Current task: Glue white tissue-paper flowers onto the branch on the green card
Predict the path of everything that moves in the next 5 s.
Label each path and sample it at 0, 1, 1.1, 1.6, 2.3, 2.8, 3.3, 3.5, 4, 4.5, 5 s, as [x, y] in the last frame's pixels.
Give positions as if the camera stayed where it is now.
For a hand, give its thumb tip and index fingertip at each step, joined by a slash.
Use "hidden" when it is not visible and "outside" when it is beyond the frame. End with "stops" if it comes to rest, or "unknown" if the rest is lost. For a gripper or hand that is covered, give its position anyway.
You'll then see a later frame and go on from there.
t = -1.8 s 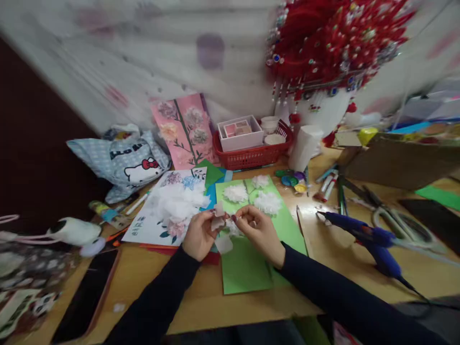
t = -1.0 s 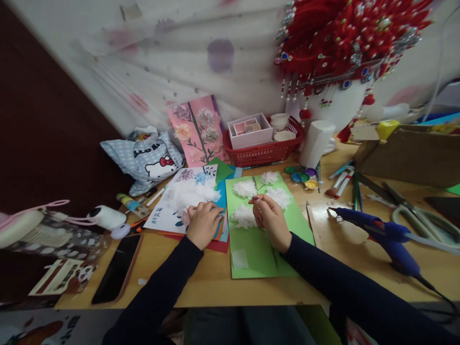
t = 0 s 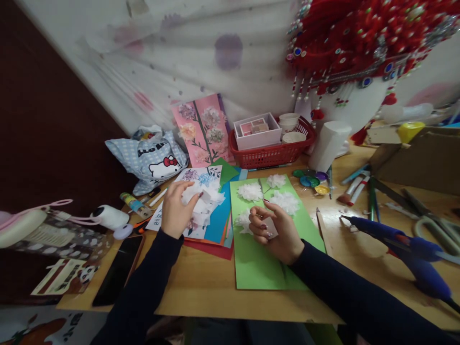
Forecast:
small stack of white tissue squares: [270, 228] [258, 231] [259, 232] [257, 233] [257, 230] [257, 230] [256, 231] [257, 230] [257, 232] [257, 230] [256, 228]
left hand: [197, 193]/[198, 188] [258, 234]/[255, 232] [253, 231]/[255, 233] [249, 230]/[254, 233] [253, 236]/[253, 237] [252, 236]/[252, 238] [250, 234]/[255, 236] [250, 232]/[254, 237] [249, 230]/[255, 236] [248, 233]/[252, 239] [252, 234]/[252, 236]
right hand: [262, 202]/[257, 216] [263, 199]/[245, 210] stops

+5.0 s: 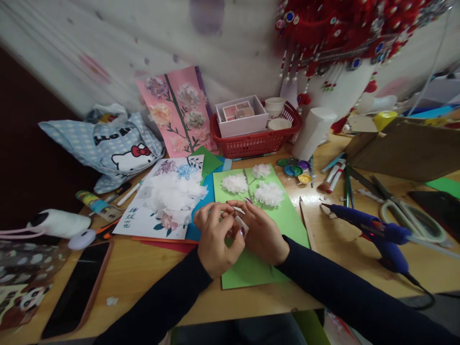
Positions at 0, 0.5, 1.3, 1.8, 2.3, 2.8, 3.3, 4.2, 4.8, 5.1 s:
small stack of white tissue squares: [241, 224] [241, 223] [231, 229] [216, 218] [221, 221] [226, 216] [228, 211] [231, 232] [229, 219] [226, 217]
thin white stick: [239, 210] [239, 210] [237, 224] [236, 234] hidden hidden hidden hidden [245, 236] [248, 234]
left hand: [237, 230]/[238, 232] [238, 232]/[239, 234] [215, 220]/[221, 235] [205, 218]/[211, 232] [213, 216]/[215, 221] [227, 213]/[218, 208] [223, 207]/[223, 209] [235, 243]/[222, 236] [228, 219]/[224, 227] [218, 212]/[214, 218]
right hand: [245, 200]/[234, 205] [243, 201]/[232, 205] [232, 216]/[226, 214] [226, 226]/[223, 214] [221, 225]/[229, 230] [227, 218]/[233, 225] [230, 210]/[234, 218] [225, 230]/[239, 242] [234, 220]/[236, 232] [237, 218]/[238, 229]

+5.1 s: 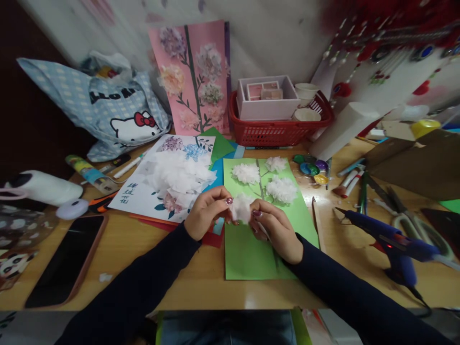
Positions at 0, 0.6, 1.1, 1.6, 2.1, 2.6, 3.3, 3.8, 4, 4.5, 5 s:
small stack of white tissue squares: [241, 209] [241, 208] [239, 219] [238, 222] [239, 209] [245, 207] [243, 209] [247, 210] [245, 209] [247, 209] [248, 207]
white tissue square: hidden hidden hidden hidden hidden hidden [176, 166] [165, 210] [160, 231] stops
left hand: [235, 202]/[228, 207] [233, 203]/[223, 209] [236, 210]/[235, 213] [245, 209]/[237, 215] [238, 196]/[233, 198] [255, 219]/[257, 199] [181, 166]/[178, 156] [239, 205]/[250, 203] [235, 203]/[246, 202] [241, 207]/[249, 202] [240, 210]/[249, 204]
right hand: [253, 212]/[253, 223] [251, 208]/[250, 222] [264, 193]/[260, 209] [248, 219]/[251, 232] [248, 214]/[247, 223] [248, 209]/[246, 217] [251, 202]/[248, 212] [251, 203]/[247, 211] [251, 205]/[243, 210] [251, 206]/[240, 210] [251, 207]/[243, 213]

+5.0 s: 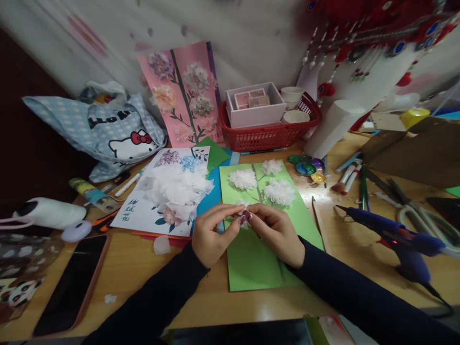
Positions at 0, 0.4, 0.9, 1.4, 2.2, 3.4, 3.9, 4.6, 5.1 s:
small stack of white tissue squares: [244, 215] [240, 210] [242, 218] [246, 216] [243, 215] [226, 226] [199, 197] [233, 206] [252, 211]
white tissue square: [162, 245] [162, 245] [162, 245] [162, 245] [162, 245] [162, 245] [158, 216] hidden hidden
left hand: [237, 218]/[245, 211] [223, 200]/[223, 204] [170, 178]/[170, 174] [240, 217]/[243, 208] [243, 224]/[233, 225] [139, 238]/[134, 236] [162, 207]/[163, 200] [237, 209]/[222, 204] [241, 200]/[239, 196]
right hand: [246, 214]/[240, 221] [246, 213]/[242, 220] [246, 213]/[243, 221] [249, 213]/[237, 217] [248, 217]/[245, 229] [226, 229]/[231, 234] [203, 178]/[193, 193] [231, 205]/[228, 188] [254, 182]/[233, 189]

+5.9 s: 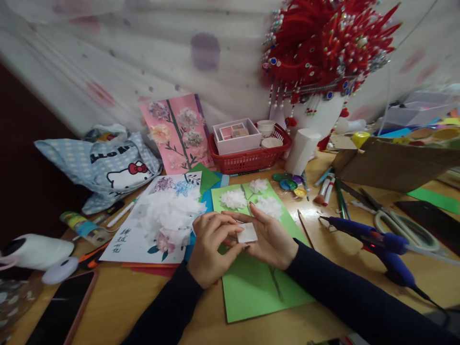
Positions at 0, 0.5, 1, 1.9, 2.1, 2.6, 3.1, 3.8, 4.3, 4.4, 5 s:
small stack of white tissue squares: [247, 233] [247, 235] [227, 225] [235, 225] [235, 225] [237, 224] [232, 227] [229, 226] [234, 227] stops
left hand: [243, 238]/[241, 233] [239, 233]/[236, 241] [217, 217]/[218, 226] [226, 226]/[239, 223] [226, 227]/[238, 219] [227, 228]/[237, 220] [226, 222]/[230, 225] [202, 217]/[212, 213] [224, 227]/[234, 221] stops
right hand: [246, 204]/[225, 213] [243, 205]/[225, 215] [234, 222]/[237, 228] [238, 220]/[242, 232] [236, 221]/[239, 230] [237, 219]/[238, 230] [234, 222]/[240, 231] [233, 224]/[242, 235] [234, 222]/[236, 230] stops

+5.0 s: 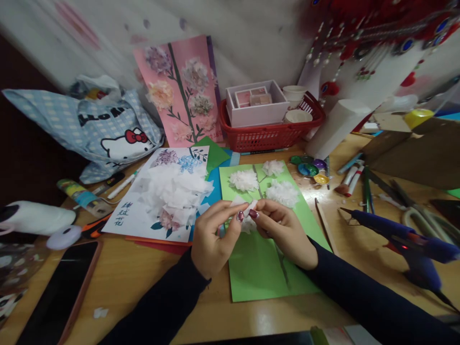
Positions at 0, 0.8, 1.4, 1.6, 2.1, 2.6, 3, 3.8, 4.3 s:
left hand: [238, 213]/[250, 206] [241, 210]/[241, 209] [229, 201]/[230, 201] [218, 199]/[219, 186] [240, 215]/[248, 211] [234, 205]/[235, 207] [239, 209]/[240, 212] [215, 200]/[225, 194] [240, 211]/[242, 217]
right hand: [251, 210]/[251, 218] [250, 215]/[254, 220] [260, 220]/[261, 218] [261, 219]/[262, 217] [251, 214]/[253, 219] [250, 216]/[255, 220] [250, 219]/[256, 223] [251, 218]/[255, 221] [245, 224]/[250, 227]

